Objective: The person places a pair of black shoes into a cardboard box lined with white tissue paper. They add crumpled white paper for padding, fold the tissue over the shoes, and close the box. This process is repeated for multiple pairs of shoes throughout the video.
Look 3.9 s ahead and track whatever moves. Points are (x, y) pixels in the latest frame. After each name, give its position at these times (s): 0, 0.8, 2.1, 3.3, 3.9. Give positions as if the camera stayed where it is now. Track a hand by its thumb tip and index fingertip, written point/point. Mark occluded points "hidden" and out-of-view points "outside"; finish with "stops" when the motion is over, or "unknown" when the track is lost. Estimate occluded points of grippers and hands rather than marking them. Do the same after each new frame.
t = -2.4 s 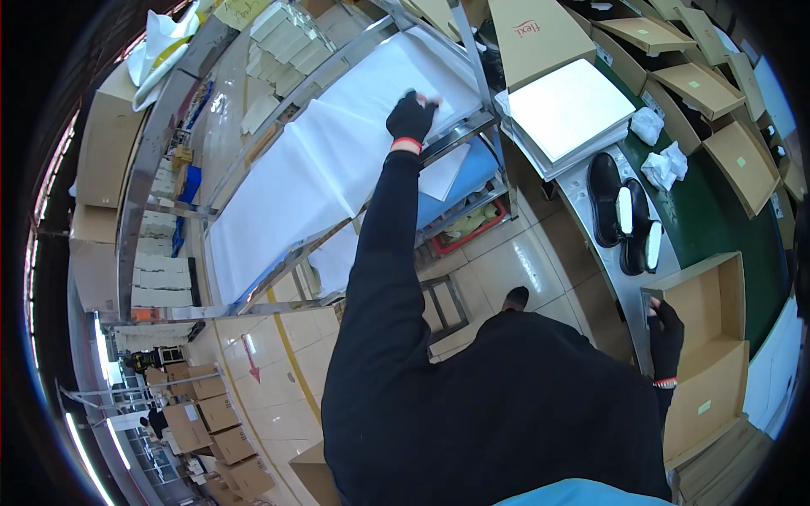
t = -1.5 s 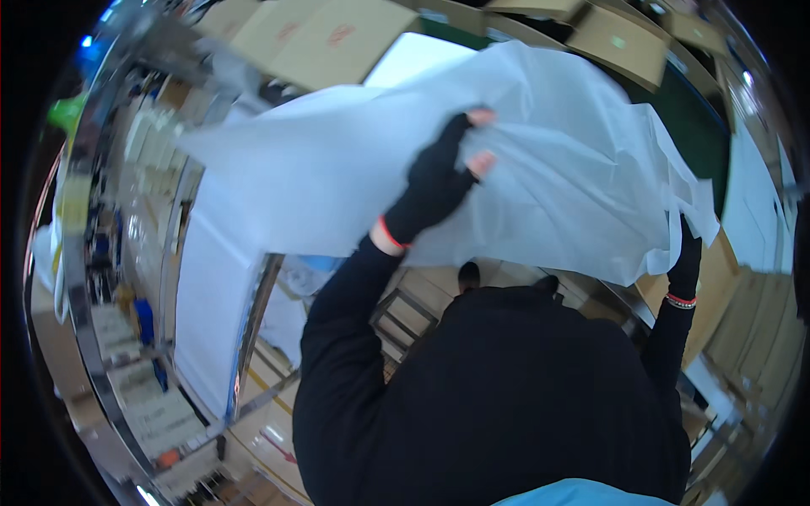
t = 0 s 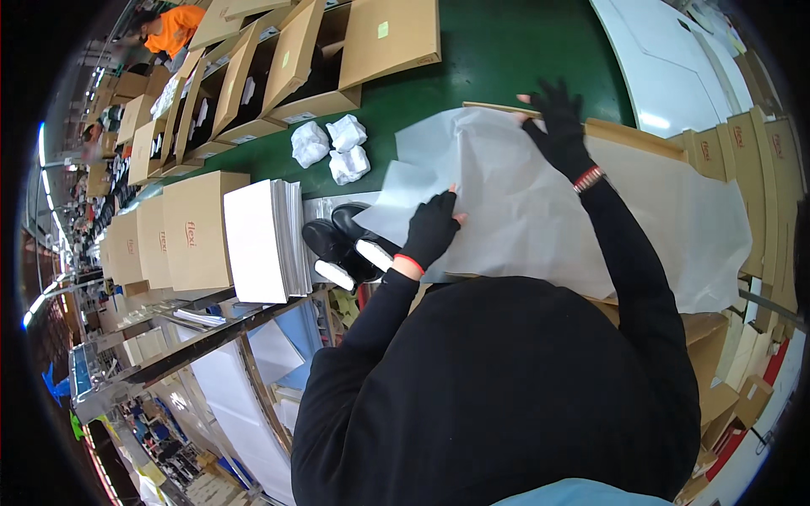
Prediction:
large white tissue sheet: (557, 209) (555, 199) (559, 227) stops
black leather ankle boot: (367, 233) (367, 233) (525, 194) (512, 182) (512, 182)
crumpled white paper ball: (349, 164) (349, 164) (349, 164) (399, 162) (495, 265)
left hand: (461, 220)/(451, 187) (468, 218)/(459, 176) (446, 195)/(434, 165) (391, 162)/(387, 145) (481, 270)/(493, 248)
right hand: (521, 121)/(525, 99) (522, 195)/(523, 145) (532, 190)/(521, 182) (487, 265)/(492, 232) (519, 237)/(514, 204)

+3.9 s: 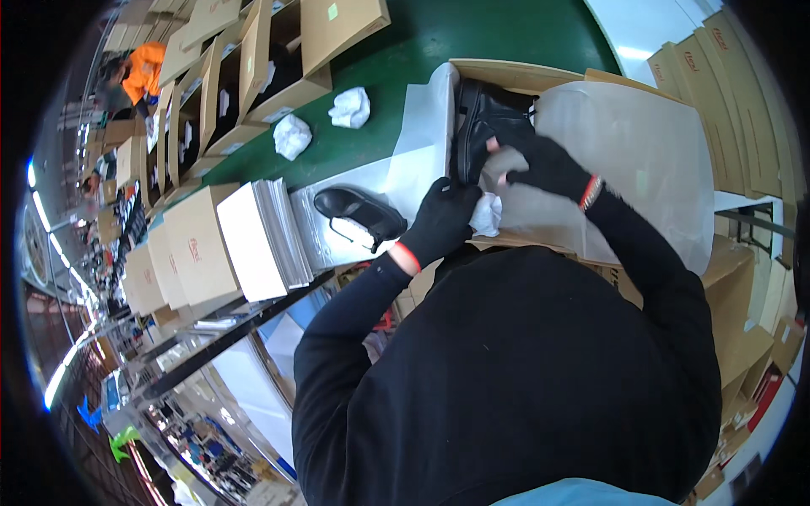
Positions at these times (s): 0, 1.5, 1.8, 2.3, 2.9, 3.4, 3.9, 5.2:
large white tissue sheet: (563, 171) (588, 157) (574, 170) (589, 166) stops
black leather ankle boot: (361, 216) (361, 216) (361, 216) (361, 216) (361, 216) (361, 216) (361, 216) (534, 169)
stiff white divider sheet: (251, 243) (251, 243) (251, 243) (257, 244) (261, 237) (201, 197) (501, 133) (519, 99)
left hand: (472, 222)/(480, 196) (535, 187)/(534, 160) (367, 192)/(365, 172) (262, 252)/(243, 264) (259, 255)/(240, 266) (193, 238)/(188, 228) (470, 151)/(454, 104) (522, 169)/(521, 141)
right hand: (506, 180)/(491, 145) (462, 206)/(431, 158) (574, 183)/(559, 127) (534, 228)/(521, 194) (556, 243)/(544, 228) (542, 228)/(542, 204) (580, 210)/(607, 175) (607, 203)/(633, 180)

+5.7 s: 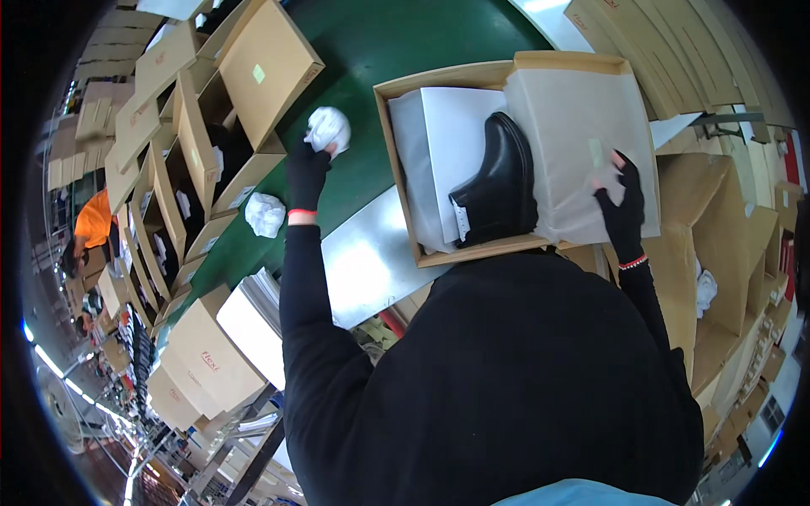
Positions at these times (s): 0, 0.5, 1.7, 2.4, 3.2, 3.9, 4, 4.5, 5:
cardboard shoe box with hinged lid: (509, 158) (509, 158) (509, 158) (509, 158) (523, 140) (462, 127) (462, 126) (524, 102) (589, 82)
large white tissue sheet: (551, 154) (551, 154) (447, 165) (464, 169) (460, 156) hidden hidden hidden hidden
crumpled white paper ball: (328, 129) (512, 164) hidden hidden hidden hidden hidden hidden hidden
left hand: (334, 149)/(324, 140) (483, 169)/(505, 130) (353, 235)/(351, 205) (410, 246)/(407, 215) (431, 153)/(390, 137) (361, 167)/(377, 155) (410, 182)/(381, 155) (497, 180)/(473, 139) (548, 93)/(540, 84)
right hand: (592, 187)/(613, 151) (517, 183)/(524, 113) (461, 213)/(441, 220) (410, 150)/(398, 122) (610, 162)/(634, 140) (473, 205)/(454, 169) (476, 169)/(470, 135) (570, 129)/(596, 99) (604, 203)/(619, 174)

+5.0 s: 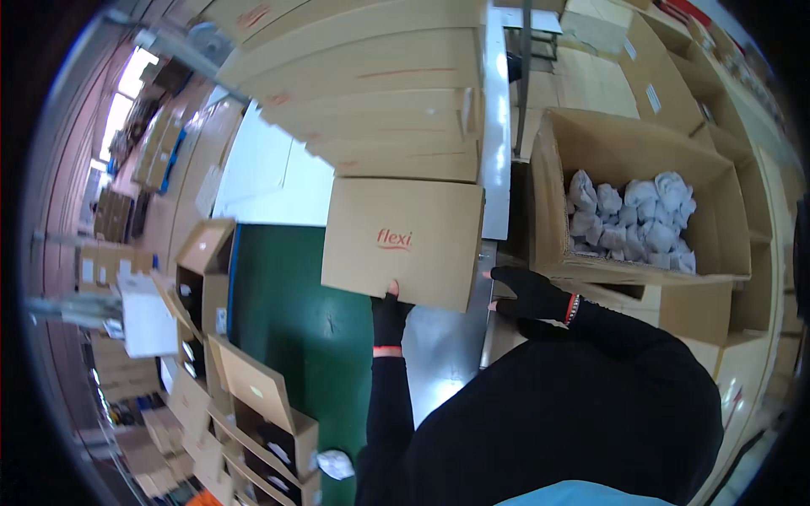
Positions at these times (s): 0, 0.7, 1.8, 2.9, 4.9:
cardboard shoe box with hinged lid: (402, 240) (419, 155) (425, 100) stops
cardboard shoe box with hinged lid: (263, 411) (263, 411) (263, 411) (328, 386) (379, 414)
black leather ankle boot: hidden hidden hidden (324, 426) outside
black leather ankle boot: hidden hidden hidden (376, 368) (409, 454)
left hand: (393, 282)/(391, 270) (403, 193)/(416, 193) (366, 373)/(345, 367) (335, 412)/(311, 413) outside
right hand: (492, 308)/(485, 270) (508, 300)/(497, 270) (444, 341)/(422, 323) (408, 369)/(403, 372) (436, 399)/(423, 399)

